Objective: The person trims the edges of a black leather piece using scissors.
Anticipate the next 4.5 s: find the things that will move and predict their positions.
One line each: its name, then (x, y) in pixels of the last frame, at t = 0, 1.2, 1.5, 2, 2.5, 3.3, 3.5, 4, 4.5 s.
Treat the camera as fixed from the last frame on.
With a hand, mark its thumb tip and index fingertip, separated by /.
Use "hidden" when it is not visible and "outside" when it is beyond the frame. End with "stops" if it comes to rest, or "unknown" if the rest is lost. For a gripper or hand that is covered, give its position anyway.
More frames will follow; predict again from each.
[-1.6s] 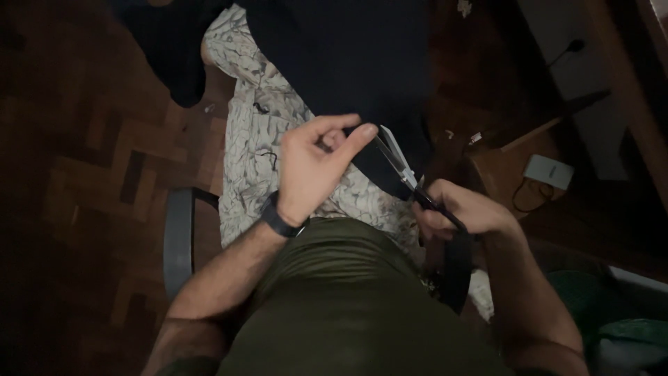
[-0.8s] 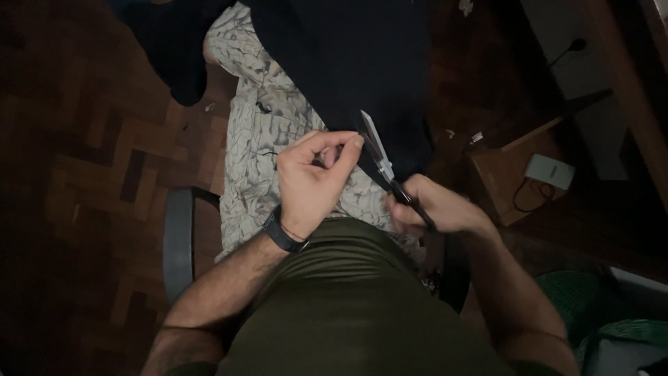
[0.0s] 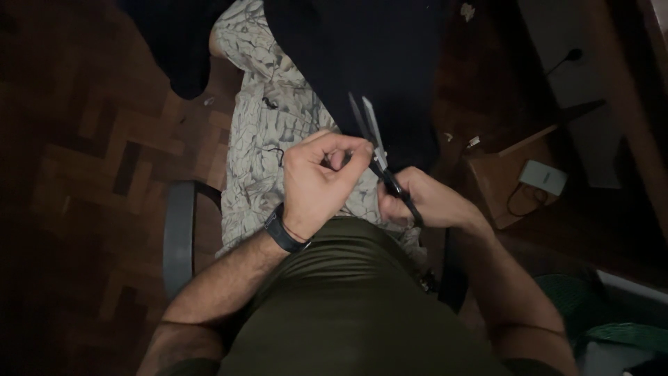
black-handled scissors: (382, 162) (387, 165) (388, 165) (387, 149) (384, 148) (381, 141) (380, 140) (379, 136) (376, 130)
left hand: (365, 147)/(363, 145) (371, 153)/(371, 150) (372, 154)/(370, 153) (369, 159)/(366, 159) (368, 166)/(367, 164) (368, 169)/(365, 170) (368, 170)/(365, 172) (367, 172)/(363, 174) (368, 178)/(363, 181)
right hand: (378, 202)/(389, 218) (385, 203)/(405, 227) (389, 203)/(405, 228) (388, 188)/(401, 218) (387, 188)/(403, 215) (389, 179)/(402, 209) (386, 178)/(401, 208) (382, 172)/(400, 207) (381, 163)/(394, 200)

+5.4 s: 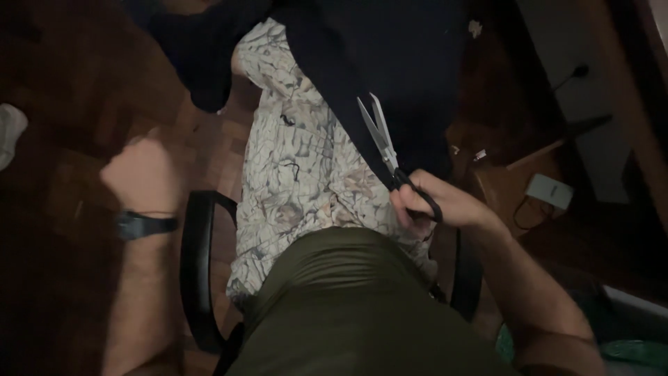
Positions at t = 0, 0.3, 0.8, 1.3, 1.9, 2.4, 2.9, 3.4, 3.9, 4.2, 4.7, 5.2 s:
black-handled scissors: (391, 162) (395, 166) (393, 170) (374, 157) (562, 100) (587, 63) (500, 109) (458, 183) (401, 214) (394, 209) (373, 191) (371, 190)
black leather piece: (384, 78) (384, 78) (371, 74) (372, 79) (377, 91) (385, 78) (361, 100) (362, 105) stops
left hand: (183, 135)/(168, 136) (340, 113)/(341, 107) (360, 109)/(363, 109) (352, 133)/(353, 135) (294, 126)/(291, 112) (379, 90)/(362, 98) (360, 163)/(338, 121) (353, 162)/(350, 148) (350, 158)/(348, 148) (350, 161)/(350, 156) (353, 171)/(351, 168) (351, 172)/(347, 168)
right hand: (403, 194)/(411, 227) (410, 204)/(415, 234) (401, 202)/(413, 234) (373, 193)/(388, 221) (463, 115)/(488, 129) (478, 95)/(514, 108) (428, 138)/(455, 144) (444, 236)/(438, 237) (405, 260)/(417, 265) (396, 254)/(409, 259) (369, 241)/(385, 247) (369, 239)/(400, 243)

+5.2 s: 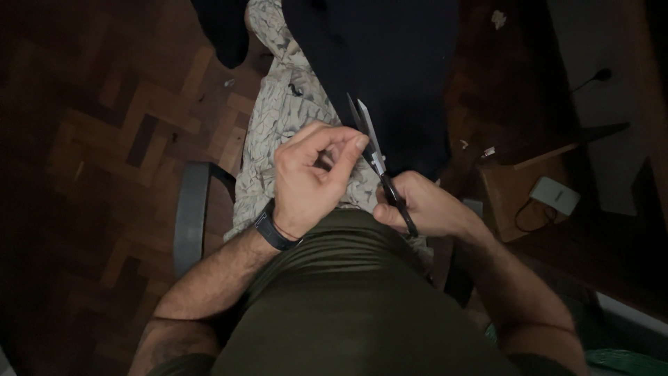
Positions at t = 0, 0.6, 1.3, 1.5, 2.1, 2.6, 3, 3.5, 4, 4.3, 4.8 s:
black-handled scissors: (379, 165) (380, 167) (380, 168) (381, 160) (380, 142) stops
black leather piece: (381, 71) (380, 73) (378, 71) (379, 66) (376, 53) (377, 51) (376, 49) (371, 49) (374, 45) stops
left hand: (362, 140)/(358, 136) (367, 140)/(364, 137) (366, 143)/(364, 140) (366, 148)/(363, 145) (368, 151)/(366, 147) (371, 155)/(369, 152) (208, 97)/(209, 96) (355, 110)/(350, 90) (362, 104)/(358, 98) (364, 112)/(358, 112) (364, 115)/(360, 115)
right hand: (373, 214)/(403, 223) (370, 209)/(399, 229) (371, 208)/(392, 229) (381, 200)/(396, 223) (386, 181)/(396, 210) (379, 176)/(402, 210) (376, 179)/(405, 211) (376, 179)/(404, 211) (372, 185)/(402, 211) (375, 188)/(396, 209) (376, 182)/(405, 212)

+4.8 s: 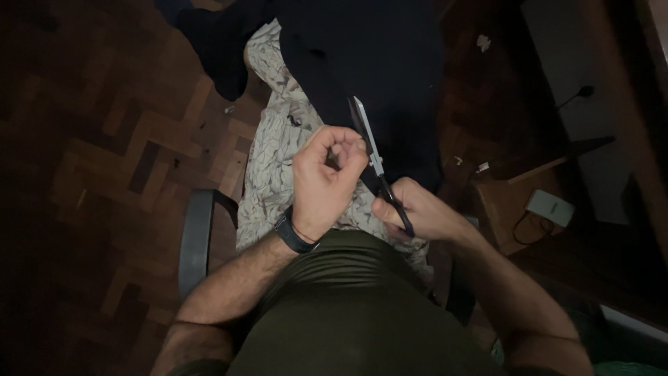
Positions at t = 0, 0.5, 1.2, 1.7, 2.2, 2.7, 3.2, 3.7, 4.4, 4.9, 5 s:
black-handled scissors: (378, 166) (376, 161) (380, 166) (391, 200) (379, 166) (385, 191) (374, 170) stops
left hand: (362, 143)/(357, 143) (364, 151)/(360, 150) (319, 136)/(320, 131) (362, 125)/(355, 108) (322, 129)/(323, 126) (351, 114)/(340, 105) (331, 99)/(336, 102) (329, 93)/(340, 94) stops
right hand: (375, 205)/(404, 232) (383, 196)/(399, 224) (388, 203)/(408, 228) (400, 240)/(417, 253) (391, 209)/(402, 233) (396, 233)/(409, 249) (383, 216)/(398, 229) (384, 211)/(409, 229) (374, 208)/(396, 229) (373, 210)/(403, 231) (371, 210)/(403, 232)

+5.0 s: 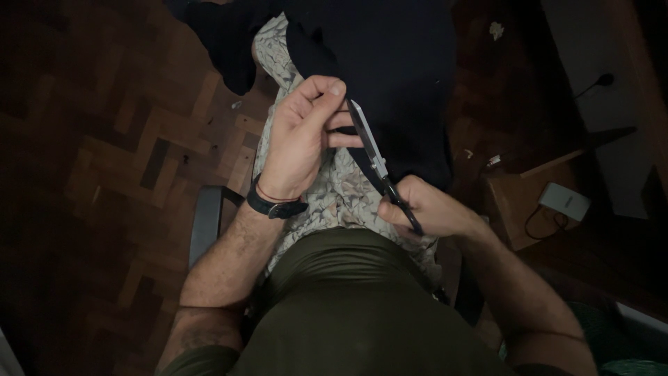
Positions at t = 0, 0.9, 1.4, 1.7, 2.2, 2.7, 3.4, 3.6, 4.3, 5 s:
black-handled scissors: (381, 168) (381, 165) (379, 168) (378, 172) (425, 185) (400, 177) (392, 160) (392, 159) stops
left hand: (334, 89)/(346, 89) (338, 89)/(345, 89) (337, 90)/(345, 88) (337, 92)/(343, 91) (375, 134)/(375, 122) (397, 160)/(371, 106) (406, 163)/(382, 108) (406, 163)/(384, 109) (401, 164)/(387, 115) (402, 164)/(388, 115)
right hand: (378, 209)/(410, 231) (380, 209)/(410, 226) (375, 209)/(406, 233) (373, 217)/(405, 238) (447, 236)/(443, 252) (410, 214)/(425, 245) (404, 196)/(422, 234) (404, 193)/(423, 227) (404, 190)/(425, 218) (396, 194)/(427, 222)

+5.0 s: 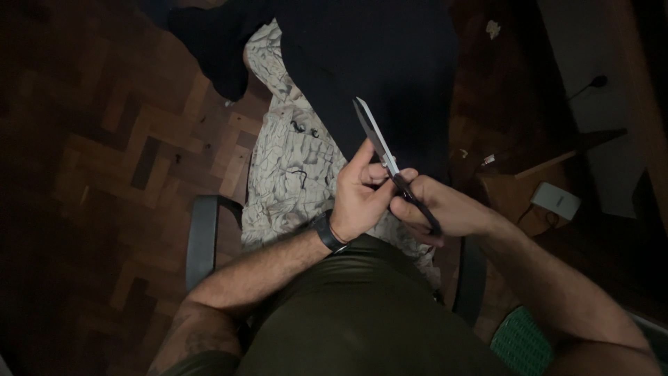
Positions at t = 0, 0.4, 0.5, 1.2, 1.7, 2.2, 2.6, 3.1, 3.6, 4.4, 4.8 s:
black-handled scissors: (390, 165) (405, 189) (420, 198) (431, 186) (406, 175) (377, 148) (385, 151) (395, 154) (398, 157) (398, 157) (393, 147)
black leather piece: (374, 84) (374, 85) (373, 92) (379, 91) (378, 87) (381, 84) (379, 78) (384, 76) (386, 78) stops
left hand: (402, 174)/(388, 125) (380, 179)/(369, 136) (355, 169)/(359, 144) (360, 111)/(357, 108) (349, 118)/(346, 110) (354, 132)/(353, 125) (367, 140)/(366, 131) (375, 146)/(375, 138) (380, 150)/(381, 144) (379, 153)/(380, 147) (376, 154)/(378, 149)
right hand: (397, 206)/(427, 233) (416, 230)/(443, 252) (433, 238)/(451, 253) (454, 234)/(462, 245) (418, 214)/(442, 239) (385, 189)/(412, 221) (396, 184)/(415, 227) (411, 184)/(427, 229) (406, 190)/(433, 228) (398, 192)/(435, 230) (399, 178)/(428, 215)

